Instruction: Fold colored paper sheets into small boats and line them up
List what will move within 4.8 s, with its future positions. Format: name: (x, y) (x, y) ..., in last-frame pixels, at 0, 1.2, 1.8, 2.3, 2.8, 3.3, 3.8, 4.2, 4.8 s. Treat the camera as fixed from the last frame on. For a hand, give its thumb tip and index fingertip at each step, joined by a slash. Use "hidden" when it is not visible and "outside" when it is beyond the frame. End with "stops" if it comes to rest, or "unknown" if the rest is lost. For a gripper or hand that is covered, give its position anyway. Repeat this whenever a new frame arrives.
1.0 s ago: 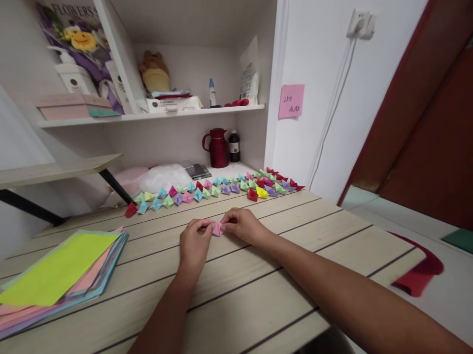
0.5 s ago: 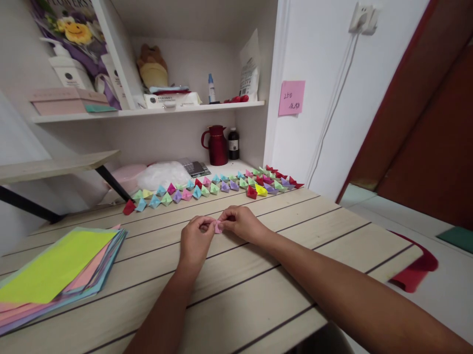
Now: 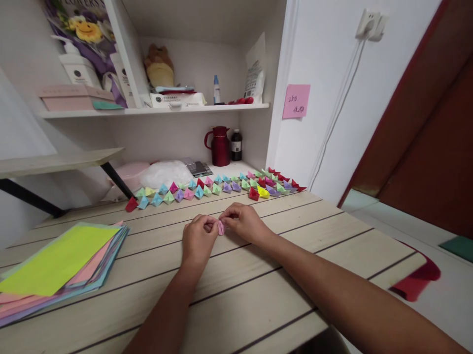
left hand: (214, 224)/(217, 225) (217, 225)/(217, 229) (216, 227)/(217, 230) (213, 226)/(215, 227) (215, 230)/(220, 230) (212, 232)/(219, 232) (217, 232)/(218, 235) (216, 236)/(218, 235) (212, 232)/(217, 235)
right hand: (225, 221)/(220, 222) (224, 225)/(222, 224) (225, 225)/(224, 225) (230, 223)/(226, 223) (227, 225)/(223, 226) (228, 225)/(223, 226) (226, 227)/(222, 229) (224, 230)/(221, 232) (224, 237)/(216, 227)

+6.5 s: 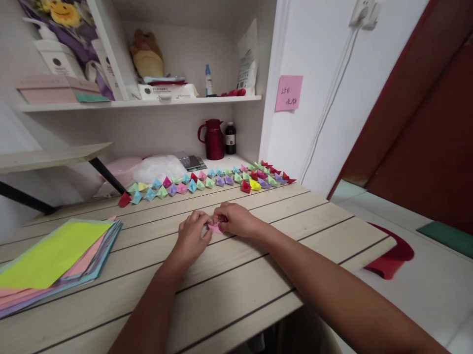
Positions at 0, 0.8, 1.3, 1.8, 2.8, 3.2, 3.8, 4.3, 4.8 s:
pink paper boat: (214, 227) (219, 228) (218, 228) (215, 229) (218, 227) (217, 227) (214, 222) (216, 220) (215, 217)
left hand: (209, 231)/(213, 228) (214, 227)/(214, 229) (213, 230)/(216, 226) (215, 230)/(214, 229) (214, 228)/(217, 228) (215, 232)/(214, 230) (211, 223)/(208, 228) (210, 219)/(203, 224) (210, 218)/(204, 222)
right hand: (223, 226)/(216, 224) (222, 227)/(222, 224) (223, 226)/(219, 224) (219, 228)/(216, 225) (221, 226)/(217, 224) (223, 226)/(219, 223) (219, 223)/(217, 222) (216, 204)/(219, 221) (214, 221)/(220, 214)

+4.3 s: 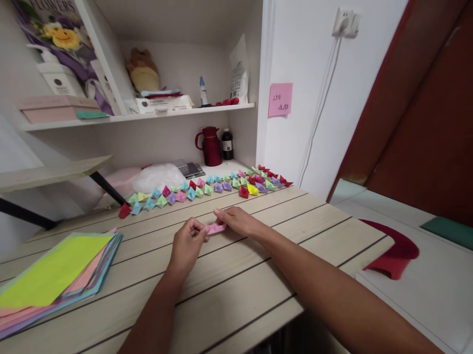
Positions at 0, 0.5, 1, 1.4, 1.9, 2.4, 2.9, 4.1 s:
pink paper boat: (215, 228) (214, 225) (215, 225) (209, 229) (210, 226) (209, 222) (211, 217) (208, 232)
left hand: (209, 228)/(203, 233) (209, 226)/(203, 230) (210, 226)/(201, 217) (216, 235)/(213, 238) (217, 232)/(217, 235) (216, 229)/(216, 232) (208, 220)/(215, 230) (207, 236)/(204, 228)
right hand: (214, 212)/(218, 229) (213, 229)/(219, 222) (216, 229)/(208, 207) (216, 229)/(204, 209) (217, 226)/(209, 210) (210, 230)/(214, 225) (211, 215)/(214, 222) (218, 230)/(212, 218)

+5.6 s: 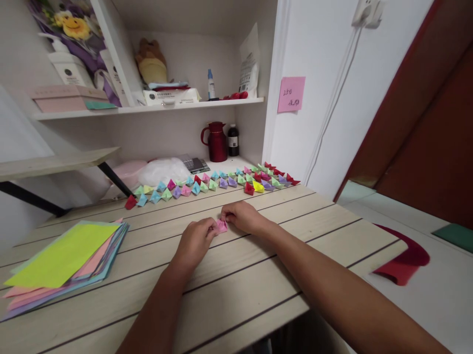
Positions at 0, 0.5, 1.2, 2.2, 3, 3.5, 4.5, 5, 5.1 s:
left hand: (216, 231)/(217, 235) (216, 233)/(216, 236) (220, 238)/(219, 232) (219, 236)/(219, 231) (219, 234)/(219, 231) (220, 236)/(220, 223) (217, 233)/(221, 227) (206, 232)/(216, 219) (204, 230)/(214, 221)
right hand: (228, 220)/(224, 223) (227, 222)/(216, 216) (224, 225)/(221, 226) (227, 225)/(222, 227) (227, 225)/(221, 226) (234, 205)/(232, 203) (230, 226)/(233, 227) (222, 224)/(218, 222) (226, 222)/(223, 223)

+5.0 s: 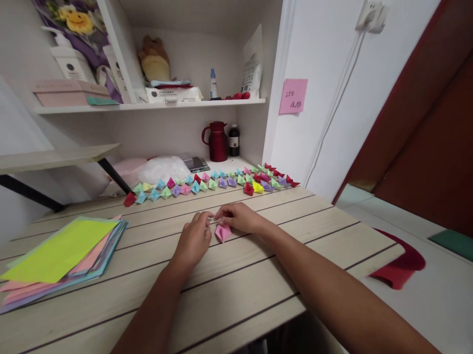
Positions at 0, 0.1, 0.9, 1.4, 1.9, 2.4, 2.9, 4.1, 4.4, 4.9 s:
pink paper boat: (222, 232) (224, 229) (227, 223) (225, 223) (224, 220) (222, 221) (224, 221) (223, 223) (223, 223) (221, 219)
left hand: (204, 231)/(215, 219) (203, 229)/(213, 220) (224, 236)/(225, 229) (222, 236)/(224, 226) (228, 236)/(222, 228) (216, 230)/(219, 220) (216, 232)/(217, 223) (217, 228)/(218, 232) (215, 228)/(217, 232) (218, 230)/(217, 223)
right hand: (221, 223)/(216, 221) (225, 222)/(222, 222) (242, 218)/(229, 218) (235, 224)/(231, 219) (238, 219)/(217, 207) (236, 213)/(221, 209) (235, 214)/(223, 215) (233, 222)/(233, 221) (233, 223)/(233, 222) (233, 220)/(225, 215)

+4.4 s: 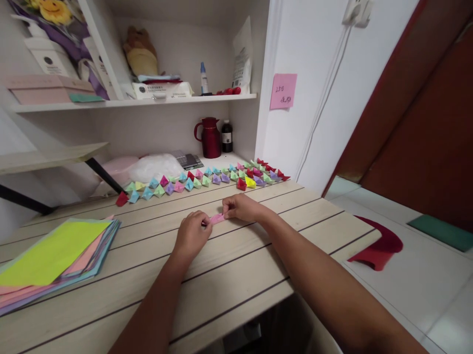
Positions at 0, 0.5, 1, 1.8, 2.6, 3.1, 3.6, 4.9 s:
pink paper boat: (217, 218) (214, 215) (219, 219) (221, 219) (221, 219) (219, 219) (228, 193) (228, 191)
left hand: (208, 224)/(210, 227) (212, 225)/(210, 219) (217, 227)/(213, 211) (212, 224)/(212, 234) (206, 223)/(211, 226) stops
right hand: (226, 218)/(226, 217) (225, 215)/(218, 211) (229, 208)/(220, 195) (232, 203)/(226, 198) (239, 227)/(236, 216) (228, 223)/(230, 224) (235, 194)/(235, 195) (232, 191)/(236, 195)

